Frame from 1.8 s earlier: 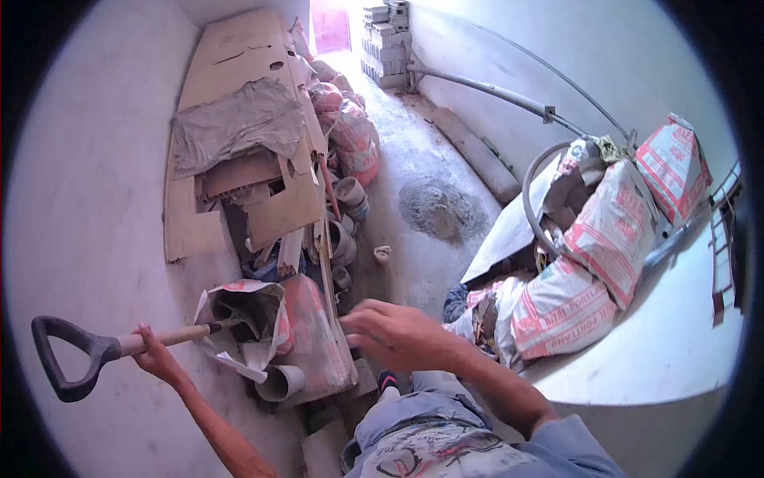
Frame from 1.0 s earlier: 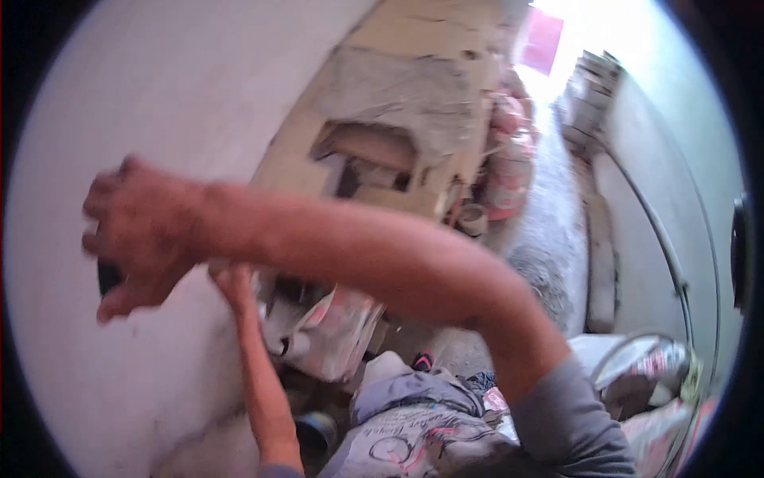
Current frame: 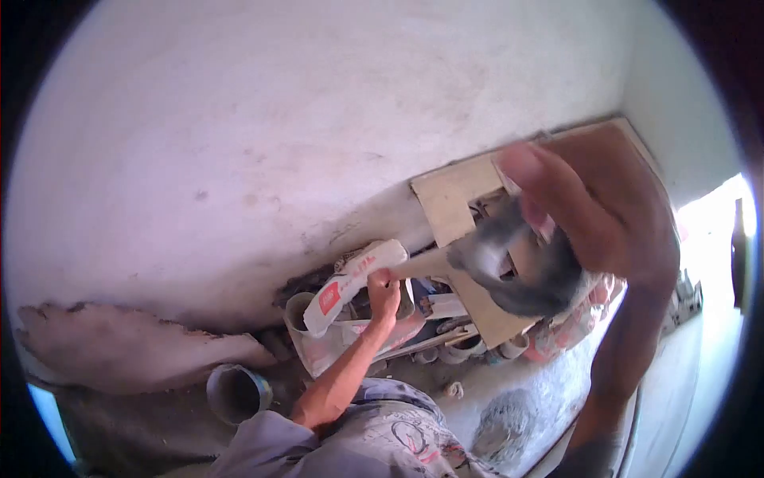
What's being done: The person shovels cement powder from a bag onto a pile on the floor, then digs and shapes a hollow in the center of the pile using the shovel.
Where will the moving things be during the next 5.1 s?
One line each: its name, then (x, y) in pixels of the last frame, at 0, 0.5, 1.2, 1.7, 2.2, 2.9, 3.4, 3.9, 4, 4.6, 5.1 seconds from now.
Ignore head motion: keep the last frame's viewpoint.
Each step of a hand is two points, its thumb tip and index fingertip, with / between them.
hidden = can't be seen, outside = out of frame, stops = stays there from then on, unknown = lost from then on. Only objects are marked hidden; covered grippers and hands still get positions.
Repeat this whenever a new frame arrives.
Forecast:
shovel with wooden shaft and black D-grip: (424, 265) (434, 267) (460, 304) (467, 314) (474, 335) (452, 360) (444, 364) (432, 376) (435, 380) (442, 405) (452, 422)
left hand: (394, 271)/(389, 271) (399, 265)/(398, 267) (401, 276)/(402, 283) (414, 281)/(410, 285) (419, 288)/(414, 294) (417, 310)/(412, 313) (414, 312)/(409, 316) (412, 325)/(407, 328) (414, 326)/(409, 329) (428, 343)/(420, 347) (436, 357)/(428, 361)
right hand: (519, 200)/(521, 156) (558, 230)/(560, 234) (597, 334)/(614, 318) (581, 364)/(581, 366) (576, 387)/(574, 394) (535, 441)/(536, 446) (524, 453)/(526, 457) outside outside outside outside

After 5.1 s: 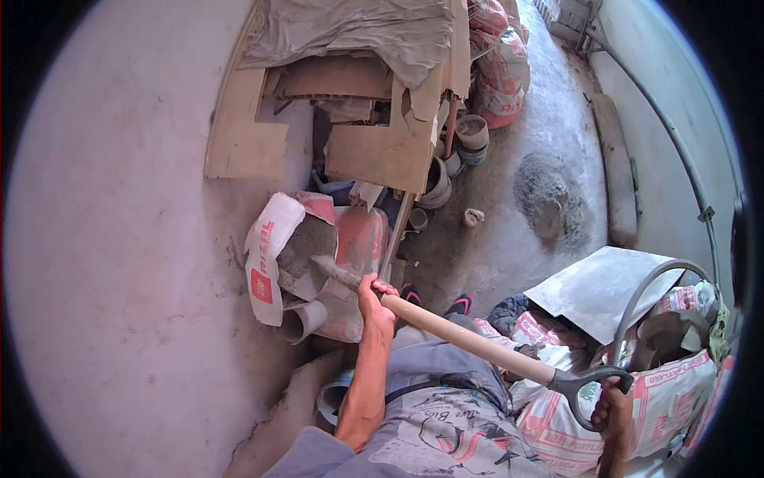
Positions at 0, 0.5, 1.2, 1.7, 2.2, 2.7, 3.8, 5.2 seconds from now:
shovel with wooden shaft and black D-grip: (442, 329) (460, 333) (496, 337) (507, 339) (523, 342) (552, 345) (603, 255) (632, 177)
left hand: (375, 273)/(372, 285) (393, 276)/(389, 289) (438, 287)/(434, 298) (462, 292)/(457, 303) (499, 301)/(493, 310) (535, 308)/(530, 313) (593, 238)/(591, 239) (623, 189)/(617, 196)
right hand: (609, 385)/(611, 385) (626, 390)/(627, 392) (643, 388)/(641, 394) (640, 400)/(639, 401) (639, 416)/(636, 421) (644, 431)/(642, 434) (624, 400)/(624, 400) (645, 199)/(652, 197)

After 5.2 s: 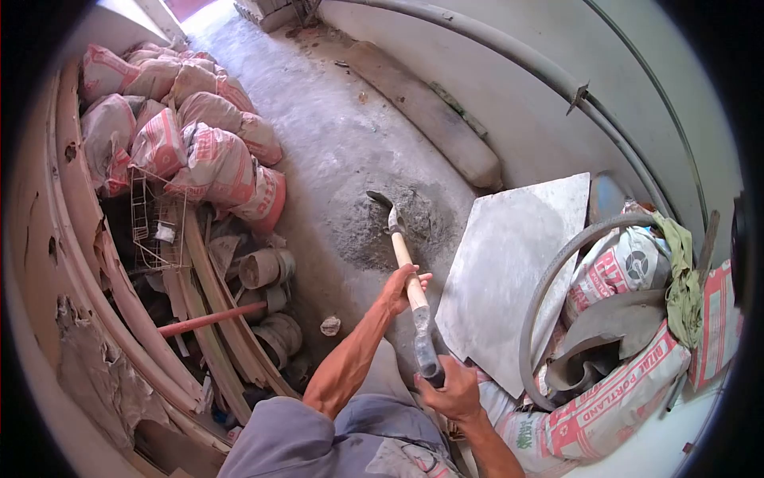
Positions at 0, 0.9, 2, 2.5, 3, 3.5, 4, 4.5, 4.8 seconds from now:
shovel with wooden shaft and black D-grip: (408, 272) (396, 288) (434, 451) outside outside outside outside outside outside
left hand: (416, 267)/(417, 270) (386, 298)/(405, 301) (354, 416)/(357, 405) outside/(326, 474) outside outside outside outside outside
right hand: (422, 380)/(437, 363) (414, 375)/(411, 361) (507, 443)/(507, 439) unknown

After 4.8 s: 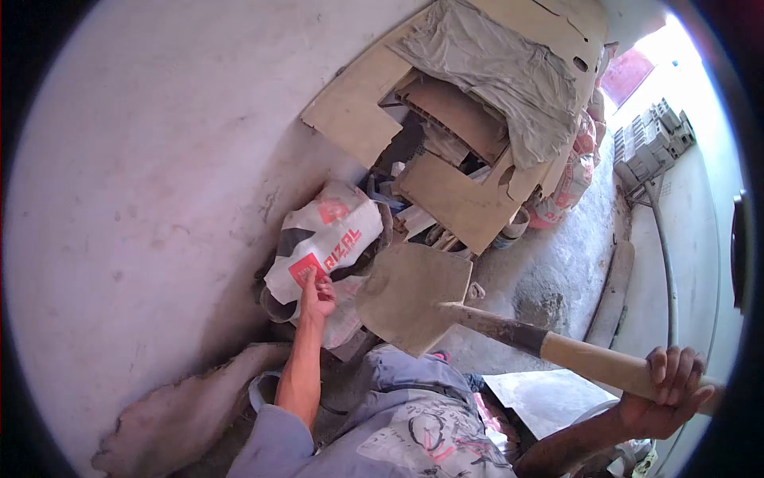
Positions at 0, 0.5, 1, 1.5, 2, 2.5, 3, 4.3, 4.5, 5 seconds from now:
shovel with wooden shaft and black D-grip: (567, 353) (521, 293) (464, 198) (446, 285) (433, 315) (426, 314) (430, 315) (267, 128) (252, 128) (286, 154)
open white and red Rizal cement bag: (325, 243) (305, 228) (303, 237) (339, 220) stops
left hand: (311, 266)/(322, 272) (271, 242)/(286, 238) (269, 234)/(272, 230) (345, 266)/(363, 271) (371, 248)/(374, 259) (372, 250)/(370, 259) (365, 244)/(365, 253) (314, 190)/(314, 190) (305, 184)/(306, 185) (305, 192)/(307, 190)
right hand: (707, 390)/(687, 392) (712, 304)/(685, 316) (415, 176)/(419, 184) (389, 263)/(400, 250) (642, 398)/(616, 364) (569, 384)/(561, 382) (579, 387)/(580, 366) unknown

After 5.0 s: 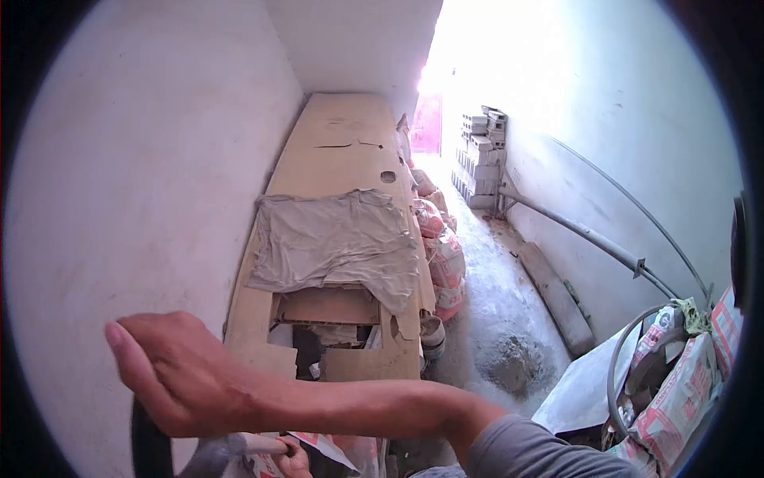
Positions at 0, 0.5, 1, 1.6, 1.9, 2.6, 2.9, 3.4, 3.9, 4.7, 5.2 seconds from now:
shovel with wooden shaft and black D-grip: (248, 443) (341, 451) (365, 463) (397, 464) (408, 462) (412, 474) (414, 477) outside outside outside outside
left hand: (267, 441)/(267, 439) (311, 439)/(312, 438) (321, 442)/(321, 443) (328, 446)/(329, 449) (327, 447)/(336, 450) (324, 448)/(332, 451) (336, 448)/(337, 459) (352, 455)/(353, 462) (366, 462)/(367, 469) (398, 465)/(399, 473) (419, 463)/(419, 472)
right hand: (119, 331)/(150, 370) (381, 420)/(395, 422) (436, 463)/(469, 447) (495, 428)/(499, 424) (522, 427)/(521, 419) (530, 452)/(539, 438) (539, 463)/(547, 447) (566, 463)/(567, 455) (580, 464)/(576, 469) (613, 452)/(610, 458) (627, 440)/(623, 446)

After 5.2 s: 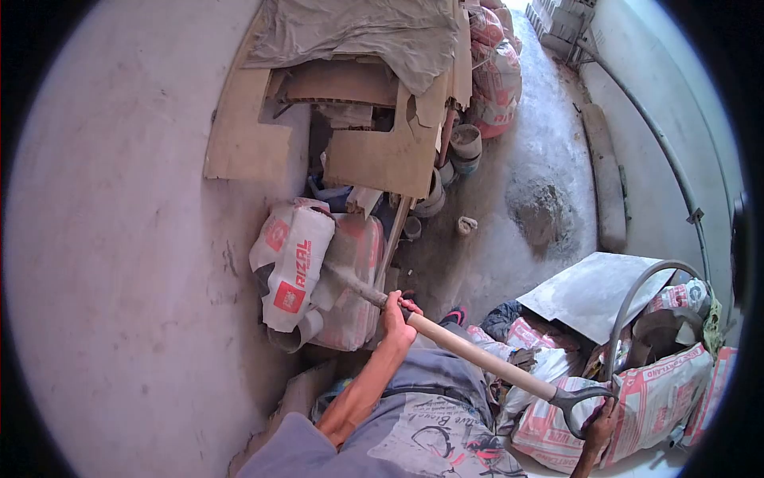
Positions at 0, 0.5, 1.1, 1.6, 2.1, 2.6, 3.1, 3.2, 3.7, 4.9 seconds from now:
shovel with wooden shaft and black D-grip: (454, 343) (468, 347) (481, 347) (490, 341) (500, 341) (510, 341) (541, 345) (551, 344) (591, 310) (608, 207)
left hand: (399, 290)/(397, 302) (417, 297)/(414, 307) (442, 301)/(436, 310) (453, 298)/(446, 306) (463, 299)/(458, 307) (495, 309)/(489, 313) (539, 315)/(535, 318) (548, 314)/(545, 316) (585, 280)/(582, 283) (594, 215)/(595, 217)
right hand: (613, 399)/(606, 402) (621, 400)/(612, 404) (626, 403)/(618, 407) (631, 396)/(621, 403) (632, 398)/(625, 397) (636, 406)/(627, 408) (641, 429)/(638, 429) (643, 433)/(636, 435) (637, 447)/(626, 450) (619, 223)/(626, 217)

